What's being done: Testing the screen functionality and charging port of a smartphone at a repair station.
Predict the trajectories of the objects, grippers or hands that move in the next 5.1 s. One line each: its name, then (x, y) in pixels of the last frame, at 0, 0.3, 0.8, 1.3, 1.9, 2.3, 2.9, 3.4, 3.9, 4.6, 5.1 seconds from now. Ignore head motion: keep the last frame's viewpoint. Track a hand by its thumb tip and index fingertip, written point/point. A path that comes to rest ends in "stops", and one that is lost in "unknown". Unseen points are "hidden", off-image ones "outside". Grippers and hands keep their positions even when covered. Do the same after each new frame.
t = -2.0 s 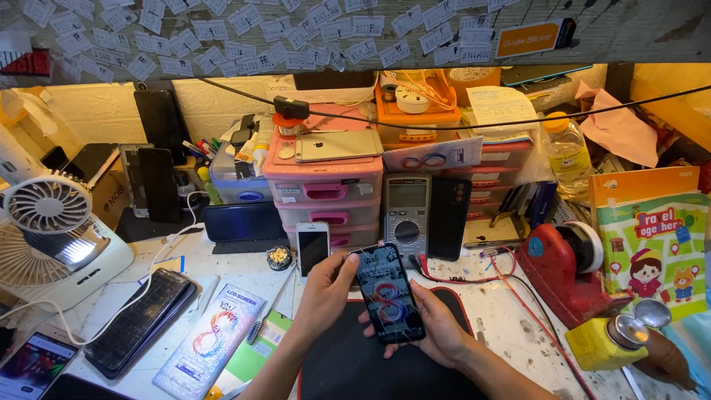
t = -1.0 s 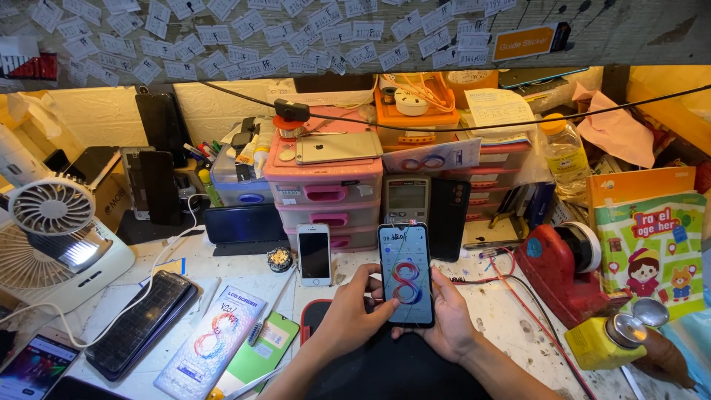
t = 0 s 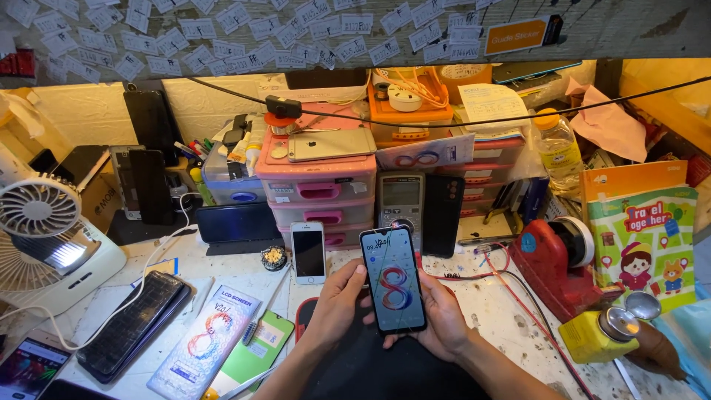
left hand: (364, 269)/(386, 264) (397, 297)/(382, 265) (396, 294)/(379, 268) (398, 297)/(379, 268) (373, 277)/(381, 265) (367, 274)/(383, 269) (362, 272)/(384, 271) (361, 272)/(384, 274) (360, 271)/(385, 265) (360, 271)/(389, 261) (371, 276)/(363, 242)

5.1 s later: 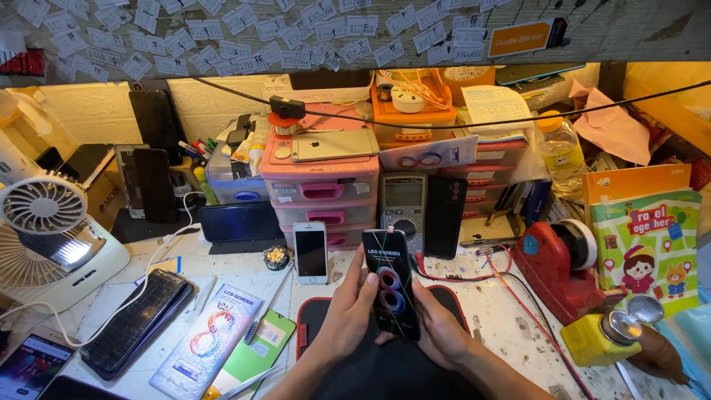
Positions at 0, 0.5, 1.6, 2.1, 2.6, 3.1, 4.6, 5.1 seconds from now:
blue smartphone with printed screen film: (391, 283) (367, 272) (376, 281) (373, 281) (374, 280) (365, 284) stops
left hand: (373, 275)/(364, 242) (361, 267)/(357, 238) (381, 284)/(368, 247) (321, 381)/(307, 349) unknown
right hand: (415, 279)/(376, 280) (381, 316)/(381, 268) (390, 301)/(396, 261) (387, 301)/(384, 269) (388, 298)/(389, 266) (383, 302)/(378, 269) stops

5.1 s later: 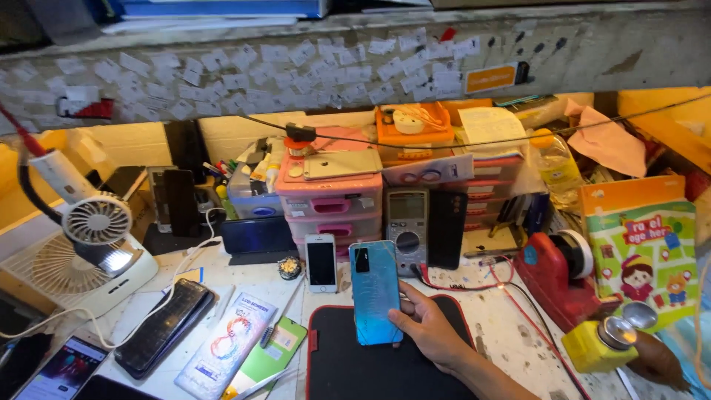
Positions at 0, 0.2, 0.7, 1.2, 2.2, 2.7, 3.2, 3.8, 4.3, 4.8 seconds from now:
blue smartphone with printed screen film: (375, 292) (375, 295) (377, 292) (383, 286) (367, 303) (360, 310) (354, 307) stops
right hand: (389, 309)/(387, 278) (389, 313)/(386, 280) (391, 310)/(388, 277) (396, 305)/(395, 276) (368, 343)/(370, 299) (400, 315)/(393, 300) (389, 324)/(383, 320) (390, 328)/(381, 325) (389, 327)/(379, 324) (388, 332)/(384, 334)

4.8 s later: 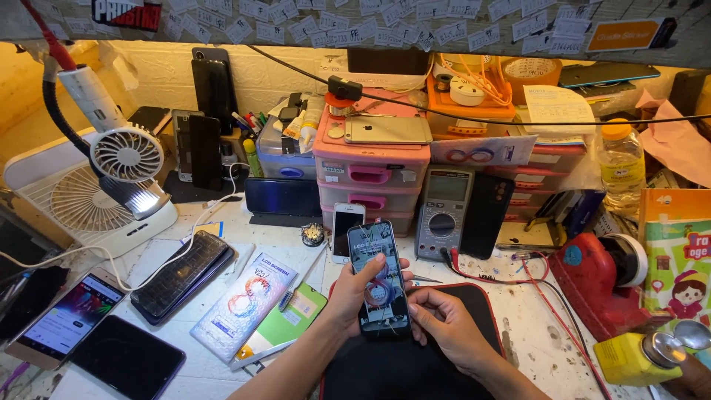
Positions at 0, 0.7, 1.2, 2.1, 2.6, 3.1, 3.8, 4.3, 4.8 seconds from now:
blue smartphone with printed screen film: (379, 279) (401, 318) (382, 278) (365, 268) (367, 273) (375, 272) (371, 274) (363, 267) (397, 281)
thin yellow rubber band: hidden hidden hidden hidden hidden (399, 299) (403, 289) (397, 288) (395, 273)
left hand: (385, 257)/(398, 254) (417, 304)/(431, 302) (377, 254)/(409, 256) (312, 236)/(386, 231) (322, 239)/(384, 230) (378, 254)/(395, 247) (366, 259)/(366, 247) (361, 252)/(359, 244) (409, 276)/(411, 280)
right hand: (410, 308)/(406, 310) (441, 287)/(432, 289) (435, 301)/(428, 293) (383, 344)/(378, 331) (383, 345)/(376, 334) (402, 313)/(401, 316) (410, 305)/(404, 302) (409, 312)/(410, 316) (427, 307)/(427, 313)

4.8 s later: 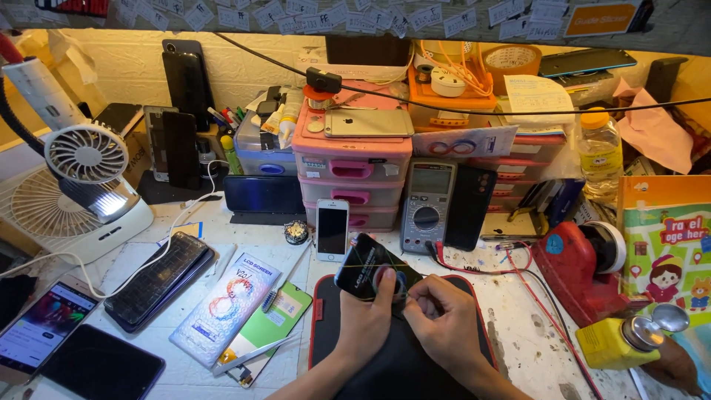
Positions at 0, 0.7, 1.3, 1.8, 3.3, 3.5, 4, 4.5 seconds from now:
blue smartphone with printed screen film: (380, 278) (398, 298) (413, 329) (379, 291) (349, 270) (348, 271) (391, 315) (384, 313)
thin yellow rubber band: (378, 270) (403, 282) (454, 242) hidden hidden hidden hidden hidden
thin yellow rubber band: hidden hidden hidden hidden (380, 296) (382, 295) (387, 268) (490, 238)
left hand: (392, 273)/(394, 277) (408, 287)/(405, 250) (420, 307)/(430, 303) (378, 267)/(395, 243) (353, 245)/(356, 241) (353, 246)/(356, 242) (394, 273)/(403, 285) (355, 255)/(413, 280)
right hand: (410, 303)/(410, 309) (416, 294)/(412, 280) (465, 244)/(461, 235) (416, 295)/(405, 279) (400, 315)/(398, 318) (404, 315)/(401, 316) (394, 284)/(402, 288) (493, 229)/(498, 238)

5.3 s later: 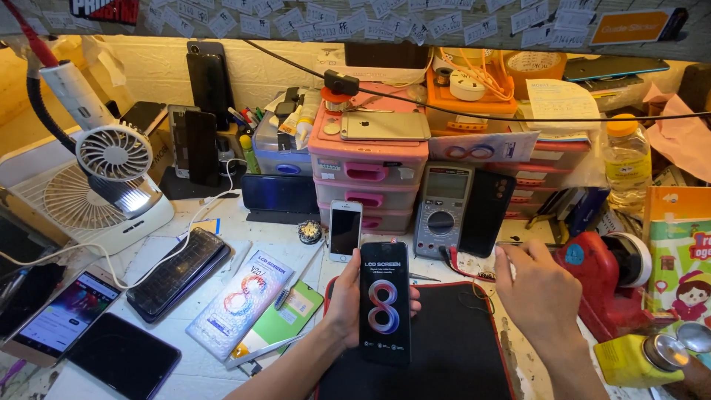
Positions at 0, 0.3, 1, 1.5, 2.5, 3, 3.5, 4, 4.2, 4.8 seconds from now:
blue smartphone with printed screen film: (384, 302) (383, 300) (390, 320) (386, 361) (420, 332) (411, 327) (409, 332) (417, 336) stops
small white glue tube: (298, 119) (298, 119) (298, 119) (298, 119) (298, 119) (298, 119) (302, 145) (308, 183) (381, 263) (410, 291)
left hand: (357, 251)/(410, 271) (353, 252)/(401, 268) (380, 266)/(402, 284) (389, 265)/(431, 309) (330, 234)/(348, 248) (233, 206)/(245, 207) (283, 126)/(277, 133) (289, 187)/(296, 188) (373, 260)/(375, 257) (402, 278)/(393, 307)
right hand: (497, 254)/(504, 250) (434, 286)/(416, 320) (425, 292)/(428, 312) (403, 388)/(379, 296) (415, 365)/(413, 306) (416, 360)/(416, 302) (413, 366)/(414, 306) (411, 323)/(418, 285) (426, 298)/(413, 292) (421, 299)/(418, 314)

